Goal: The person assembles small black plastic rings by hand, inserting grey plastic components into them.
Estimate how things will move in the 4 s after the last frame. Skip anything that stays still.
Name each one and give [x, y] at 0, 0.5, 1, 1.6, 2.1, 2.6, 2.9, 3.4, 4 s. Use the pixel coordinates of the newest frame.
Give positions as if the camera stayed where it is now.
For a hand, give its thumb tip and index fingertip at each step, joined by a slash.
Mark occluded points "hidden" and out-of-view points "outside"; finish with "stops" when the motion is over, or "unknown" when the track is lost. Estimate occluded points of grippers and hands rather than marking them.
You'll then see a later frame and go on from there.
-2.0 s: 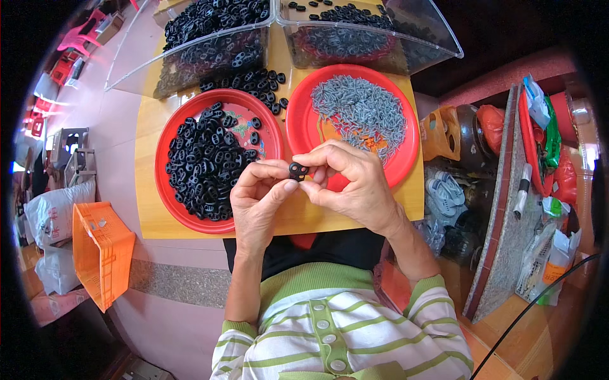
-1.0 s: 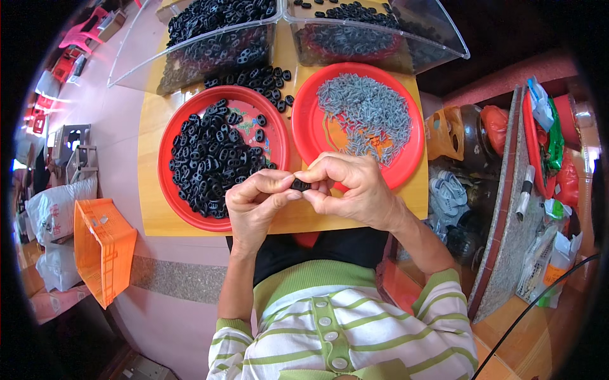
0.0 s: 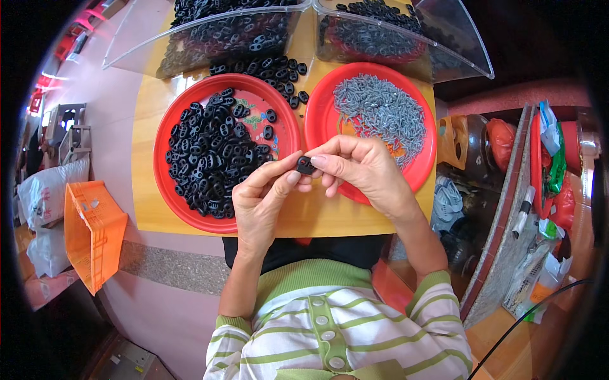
black plastic cord lock: [305, 165] [310, 175] [310, 166] [311, 166] [310, 169] [307, 165] [317, 159] hidden hidden
left hand: [295, 175]/[297, 153] [299, 181]/[302, 164] [298, 173]/[297, 150] [300, 173]/[303, 151] [304, 179]/[304, 154] [298, 173]/[302, 146] [295, 177]/[297, 151] [243, 164]/[243, 151] [241, 133]/[240, 118]
right hand: [319, 160]/[310, 161] [319, 168]/[311, 172] [327, 158]/[315, 164] [328, 160]/[321, 168] [324, 163]/[320, 170] [330, 169]/[320, 154] [330, 159]/[324, 149] [424, 35]/[425, 26] [373, 149]/[373, 143]

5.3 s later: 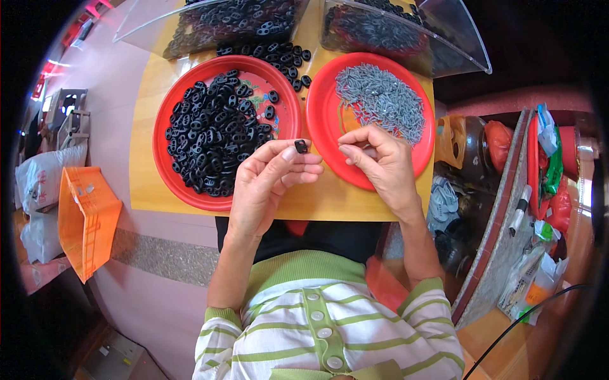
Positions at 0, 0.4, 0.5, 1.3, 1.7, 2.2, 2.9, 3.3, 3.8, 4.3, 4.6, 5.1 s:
small black plastic ring insert: [301, 146] [313, 144] [312, 143] [320, 153] [317, 150] [316, 154] [310, 152] [307, 155] [287, 162] [285, 166] [291, 169] [278, 162]
small grey spring: hidden hidden hidden [327, 153] [326, 147] [323, 149] [318, 150] [311, 154] [304, 158] [295, 164] [301, 165] [287, 158]
black oval plastic shell: hidden hidden hidden hidden hidden hidden hidden hidden hidden hidden [255, 108] [293, 104]
left hand: [287, 149]/[302, 146] [304, 145]/[317, 145] [306, 146]/[317, 145] [314, 157]/[318, 138] [313, 152]/[307, 124] [312, 158]/[307, 130] [305, 157]/[305, 145] [301, 160]/[305, 150] [283, 166]/[286, 157] [283, 172]/[284, 162] [287, 174]/[289, 163] [274, 166]/[276, 157]
right hand: [348, 149]/[345, 143] [346, 149]/[346, 134] [349, 151]/[348, 138] [338, 156]/[337, 145] [338, 151]/[335, 138] [333, 157]/[327, 145] [330, 155]/[328, 144] [325, 156]/[325, 148] [306, 154]/[304, 149] [252, 111]/[250, 99] [257, 109]/[258, 99] [299, 110]/[293, 102]

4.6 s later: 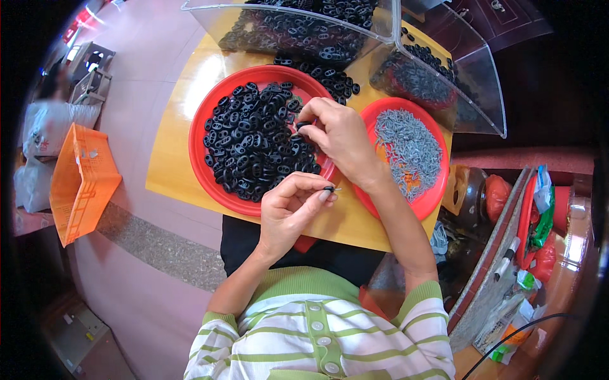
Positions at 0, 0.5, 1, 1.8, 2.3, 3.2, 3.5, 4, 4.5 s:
small black plastic ring insert: [328, 190] [320, 181] [339, 171] [338, 168] [333, 170] [338, 171] [339, 171] [337, 168] [344, 170]
small grey spring: [338, 189] [330, 180] [348, 172] [347, 168] [342, 170] hidden hidden hidden hidden
black oval plastic shell: [304, 125] [344, 133] [369, 159] [359, 168] [352, 169] [349, 169] [346, 169] [340, 168] [346, 170]
left hand: [323, 194]/[328, 184] [316, 184]/[319, 176] [334, 175]/[336, 167] [333, 172]/[334, 163] [330, 175]/[329, 165] [334, 176]/[334, 168] [334, 176]/[335, 168] [329, 172]/[332, 168] [332, 172]/[335, 165]
right hand: [305, 127]/[308, 118] [349, 140]/[344, 131] [374, 164]/[374, 149] [362, 176]/[356, 155] [358, 177]/[355, 160] [355, 176]/[353, 160] [355, 177]/[352, 160] [344, 181]/[347, 159] [345, 185]/[352, 160]

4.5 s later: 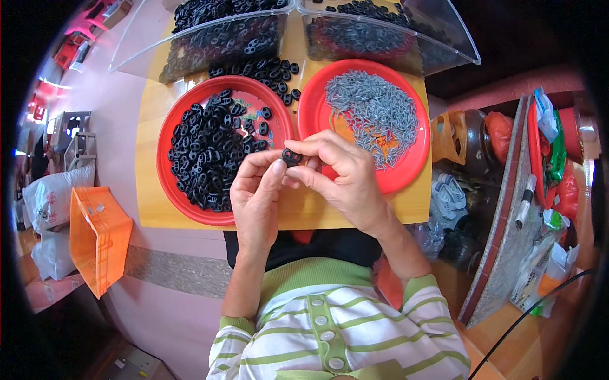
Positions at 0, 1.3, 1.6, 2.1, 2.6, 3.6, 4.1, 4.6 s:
small black plastic ring insert: hidden hidden hidden [287, 158] [296, 173] [287, 173] stops
left hand: [278, 163]/[281, 155] [245, 127]/[242, 118] [247, 126]/[245, 120] [274, 155]/[278, 152] [282, 175]/[293, 166] [277, 178]/[288, 168] stops
right hand: [297, 172]/[292, 145] [413, 20]/[413, 4] [378, 97]/[380, 90] [349, 164]/[350, 156] [351, 157]/[352, 151] [301, 169]/[299, 160] [299, 171]/[298, 165] [297, 171]/[296, 165]

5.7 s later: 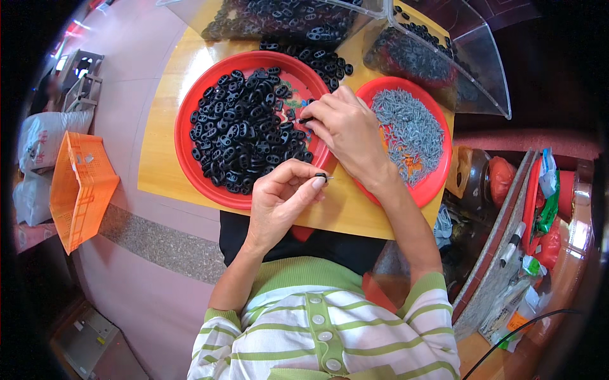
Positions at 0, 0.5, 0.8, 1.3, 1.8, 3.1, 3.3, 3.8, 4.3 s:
small black plastic ring insert: [321, 177] [316, 166] [326, 164] [338, 166] [347, 159] [350, 156] [349, 158] [350, 163] [350, 171]
small grey spring: [329, 176] [324, 165] [334, 164] [347, 167] [356, 159] hidden hidden hidden hidden
black oval plastic shell: [305, 120] [336, 141] [349, 149] [357, 165] [366, 155] [359, 154] [353, 157] [352, 162] [351, 171]
left hand: [318, 180]/[322, 175] [312, 170]/[320, 165] [324, 166]/[331, 162] [335, 167]/[342, 164] [345, 164]/[348, 159] [345, 162]/[350, 158] [343, 165]/[349, 159] [335, 168]/[343, 162] [340, 177]/[345, 158]
right hand: [313, 123]/[308, 113] [347, 150]/[343, 136] [356, 152]/[353, 139] [362, 169]/[365, 162] [376, 160]/[371, 151] [367, 165]/[367, 154] [363, 168]/[364, 157] [353, 175]/[367, 156] [358, 187]/[363, 165]

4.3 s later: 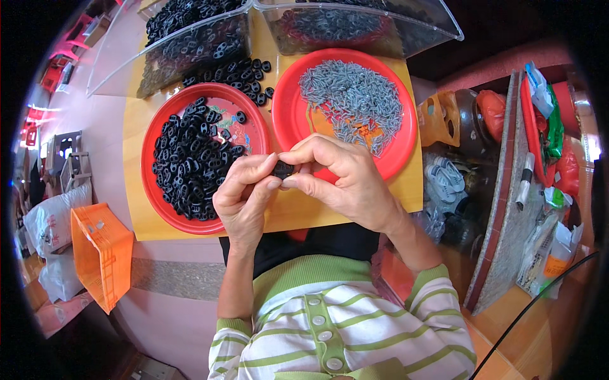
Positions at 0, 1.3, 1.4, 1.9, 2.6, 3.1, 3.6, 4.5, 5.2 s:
small black plastic ring insert: hidden hidden hidden hidden [301, 188] [295, 181] [289, 177] [279, 186] [271, 193]
small grey spring: hidden hidden hidden hidden [312, 138] [308, 149] [297, 174] [295, 175] [279, 191]
left hand: [277, 178]/[273, 158] [222, 140]/[222, 129] [225, 139]/[221, 132] [229, 138]/[220, 133] [300, 193]/[303, 184] [289, 184]/[299, 174] [282, 180]/[292, 173] unknown
right hand: [295, 182]/[290, 159] [346, 121]/[350, 114] [346, 152]/[350, 146] [331, 147]/[336, 140] [323, 136]/[322, 131] [317, 152]/[315, 146] [307, 171]/[300, 163] [303, 172]/[300, 167] [280, 177]/[275, 169]

